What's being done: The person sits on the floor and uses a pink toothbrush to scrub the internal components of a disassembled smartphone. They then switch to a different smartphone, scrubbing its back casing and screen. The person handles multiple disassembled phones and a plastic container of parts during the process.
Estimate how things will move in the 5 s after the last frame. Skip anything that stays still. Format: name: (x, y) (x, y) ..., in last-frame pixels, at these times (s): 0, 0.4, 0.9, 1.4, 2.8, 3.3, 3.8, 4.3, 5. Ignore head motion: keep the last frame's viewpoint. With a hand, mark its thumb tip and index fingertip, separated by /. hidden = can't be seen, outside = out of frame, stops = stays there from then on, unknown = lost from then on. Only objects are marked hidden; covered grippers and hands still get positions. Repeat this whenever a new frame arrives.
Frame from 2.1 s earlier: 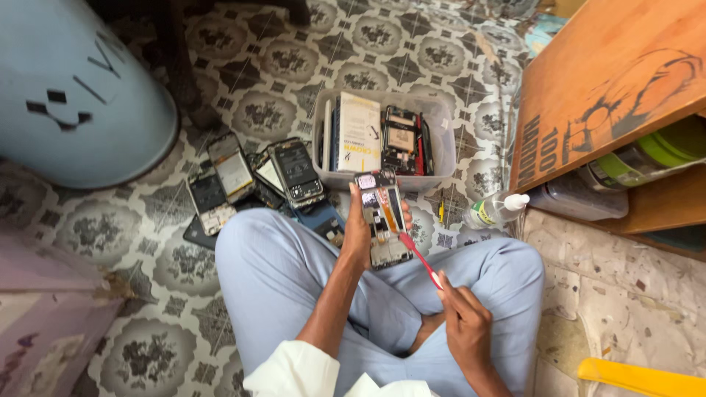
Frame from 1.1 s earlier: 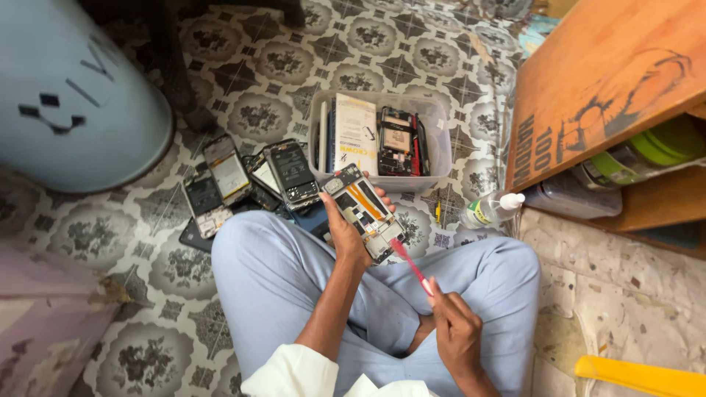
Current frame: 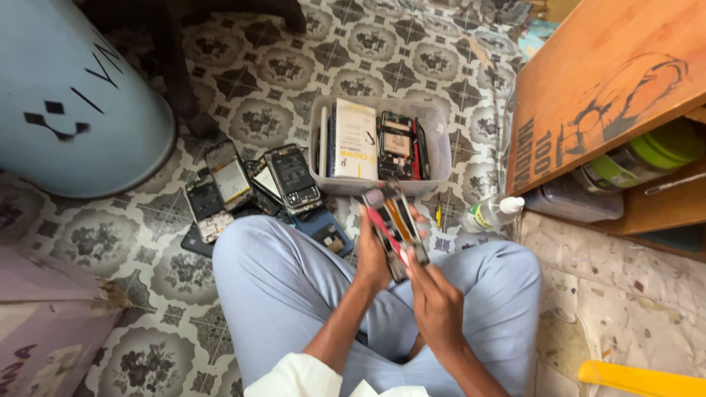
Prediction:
pink toothbrush: (398, 248) (414, 299) (423, 296) (424, 246) (448, 237) (431, 231) (432, 233) (457, 228) (454, 227)
opened smartphone with orange ribbon cables: (394, 230) (379, 218) (379, 222) (389, 228) (409, 243) (409, 243) (409, 246) (404, 247) (410, 259)
left hand: (359, 207)/(403, 198) (339, 203)/(379, 183) (337, 204)/(381, 187) (350, 204)/(406, 207) (377, 211)/(424, 215) (377, 212)/(406, 210) (380, 211)/(418, 217) (383, 207)/(426, 226) (388, 212)/(439, 241)
right hand: (412, 274)/(411, 250) (429, 323)/(427, 300) (440, 317)/(434, 295) (434, 273)/(437, 248) (452, 260)/(457, 240) (440, 261)/(437, 237) (437, 263)/(435, 238) (469, 252)/(469, 232) (469, 237)/(467, 228)

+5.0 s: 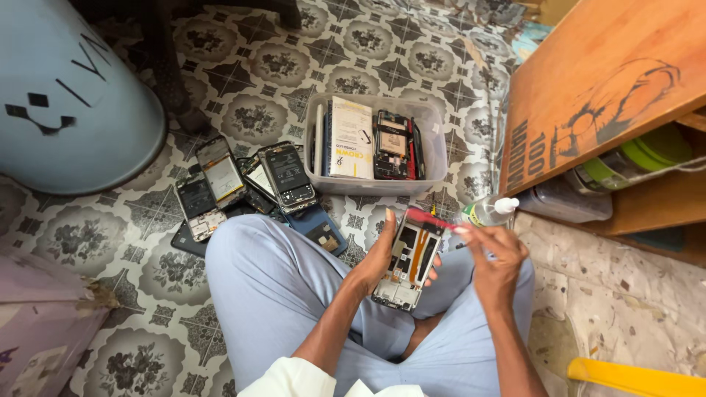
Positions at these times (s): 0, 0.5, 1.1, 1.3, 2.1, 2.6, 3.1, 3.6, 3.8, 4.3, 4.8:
pink toothbrush: (451, 228) (453, 228) (458, 224) (446, 228) (443, 239) (426, 272) (419, 277) (417, 291) (435, 288) (414, 297) (405, 297)
opened smartphone with orange ribbon cables: (408, 260) (409, 260) (408, 256) (407, 258) (409, 256) (402, 243) (394, 239) (382, 230) (377, 226) stops
left hand: (387, 212)/(437, 242) (387, 213)/(437, 242) (384, 211)/(433, 233) (385, 212)/(435, 240) (374, 211)/(432, 237) (364, 201)/(423, 225) (362, 200)/(412, 209) (344, 199)/(396, 197) (334, 199)/(390, 200) (330, 199)/(379, 184) (332, 202)/(379, 185)
right hand: (466, 238)/(464, 229) (465, 236)/(465, 225) (469, 231)/(472, 220) (462, 239)/(460, 228) (459, 250)/(457, 240) (439, 282)/(438, 267) (434, 287)/(430, 270) (428, 301)/(429, 284) (447, 300)/(446, 285) (433, 311)/(427, 294) (417, 315)/(415, 294)

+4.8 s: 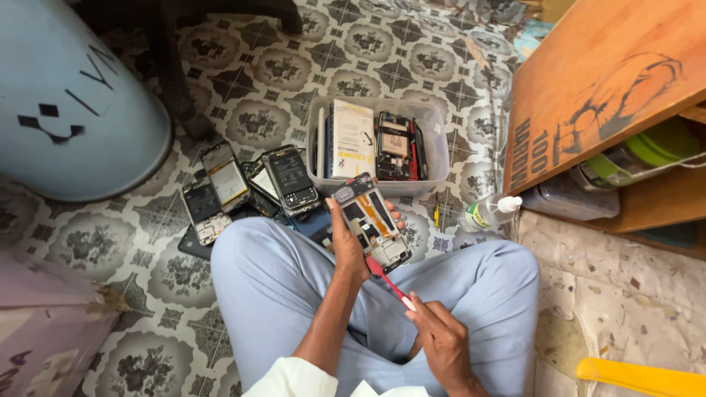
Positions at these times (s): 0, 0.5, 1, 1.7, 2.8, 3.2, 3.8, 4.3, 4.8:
pink toothbrush: (402, 297) (404, 298) (423, 272) (421, 252) (435, 235) (396, 241) (430, 224) (442, 245) (431, 264)
opened smartphone with orange ribbon cables: (372, 224) (371, 223) (370, 225) (384, 236) (387, 238) (390, 237) (392, 244) (385, 244) (376, 233)
left hand: (328, 203)/(374, 185) (326, 201)/(374, 184) (326, 203)/(374, 186) (348, 207)/(401, 214) (351, 205)/(404, 209) (355, 207)/(408, 215) (359, 206)/(412, 219) (358, 198)/(410, 218) (337, 196)/(392, 201)
right hand: (414, 314)/(412, 294) (415, 315)/(417, 295) (432, 288)/(435, 273) (432, 273)/(433, 256) (441, 255)/(445, 239) (407, 262)/(406, 241) (441, 245)/(441, 223) (461, 259)/(454, 240) (450, 282)/(444, 262)

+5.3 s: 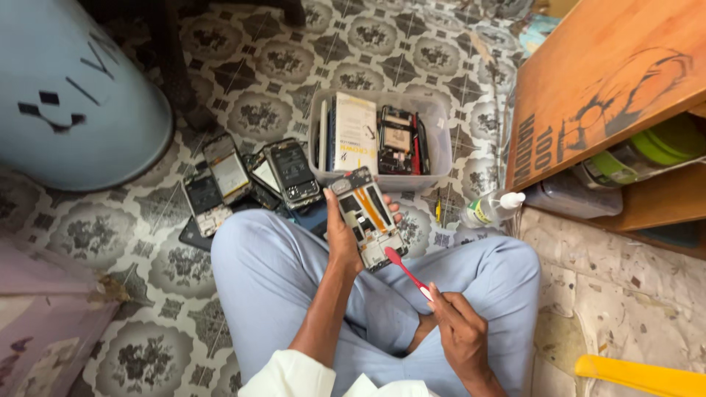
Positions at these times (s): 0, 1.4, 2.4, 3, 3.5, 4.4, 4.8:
pink toothbrush: (420, 286) (406, 291) (399, 267) (437, 284) (429, 281) (428, 235) (422, 241)
opened smartphone with orange ribbon cables: (367, 218) (359, 214) (381, 223) (369, 217) (369, 216) (394, 233) (396, 234)
left hand: (323, 193)/(374, 180) (310, 198)/(356, 181) (336, 200)/(388, 191) (319, 195)/(368, 177) (324, 192)/(375, 174) (357, 202)/(407, 203) (361, 202)/(411, 202)
right hand: (435, 305)/(432, 283) (428, 312)/(416, 291) (412, 288)/(411, 271) (447, 305)/(447, 287) (442, 303)/(439, 284) (440, 256)/(441, 241) (437, 264)/(435, 246)

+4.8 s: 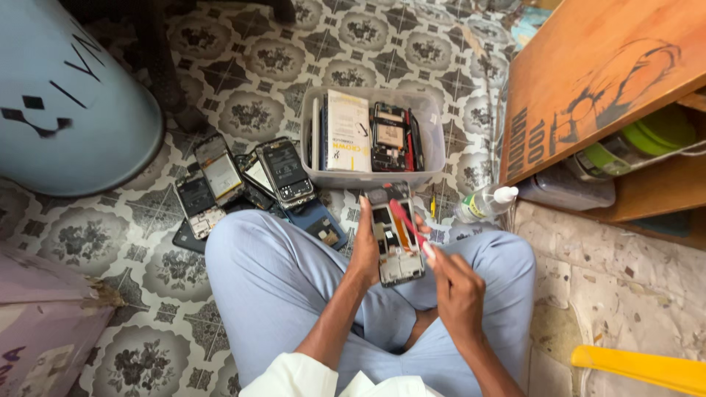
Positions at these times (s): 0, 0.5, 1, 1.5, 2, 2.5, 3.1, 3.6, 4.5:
pink toothbrush: (421, 240) (442, 248) (400, 238) (398, 232) (397, 219) (393, 224) (377, 240) (373, 249) (396, 251)
left hand: (360, 203)/(410, 202) (344, 194)/(404, 203) (353, 198)/(401, 204) (353, 201)/(401, 202) (358, 200)/(400, 205) (359, 201)/(403, 206) (355, 200)/(401, 205) (353, 200)/(401, 207) (359, 197)/(409, 209)
right hand: (437, 263)/(434, 245) (438, 272)/(442, 261) (407, 252)/(409, 243) (403, 250)/(407, 241) (392, 252)/(396, 245) (391, 256)/(396, 249) (390, 259)/(391, 250) (392, 256)/(391, 250) (407, 264)/(404, 251)

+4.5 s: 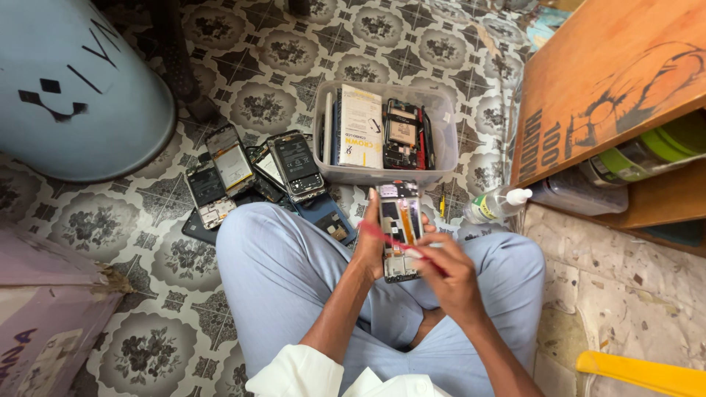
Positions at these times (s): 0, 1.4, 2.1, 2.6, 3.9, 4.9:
pink toothbrush: (404, 247) (440, 242) (408, 243) (395, 246) (386, 252) (374, 260)
right hand: (415, 261)/(412, 247) (454, 261)/(455, 247) (417, 252)/(419, 244) (416, 256)/(414, 244) (416, 262)/(416, 250) (403, 265)/(401, 253)

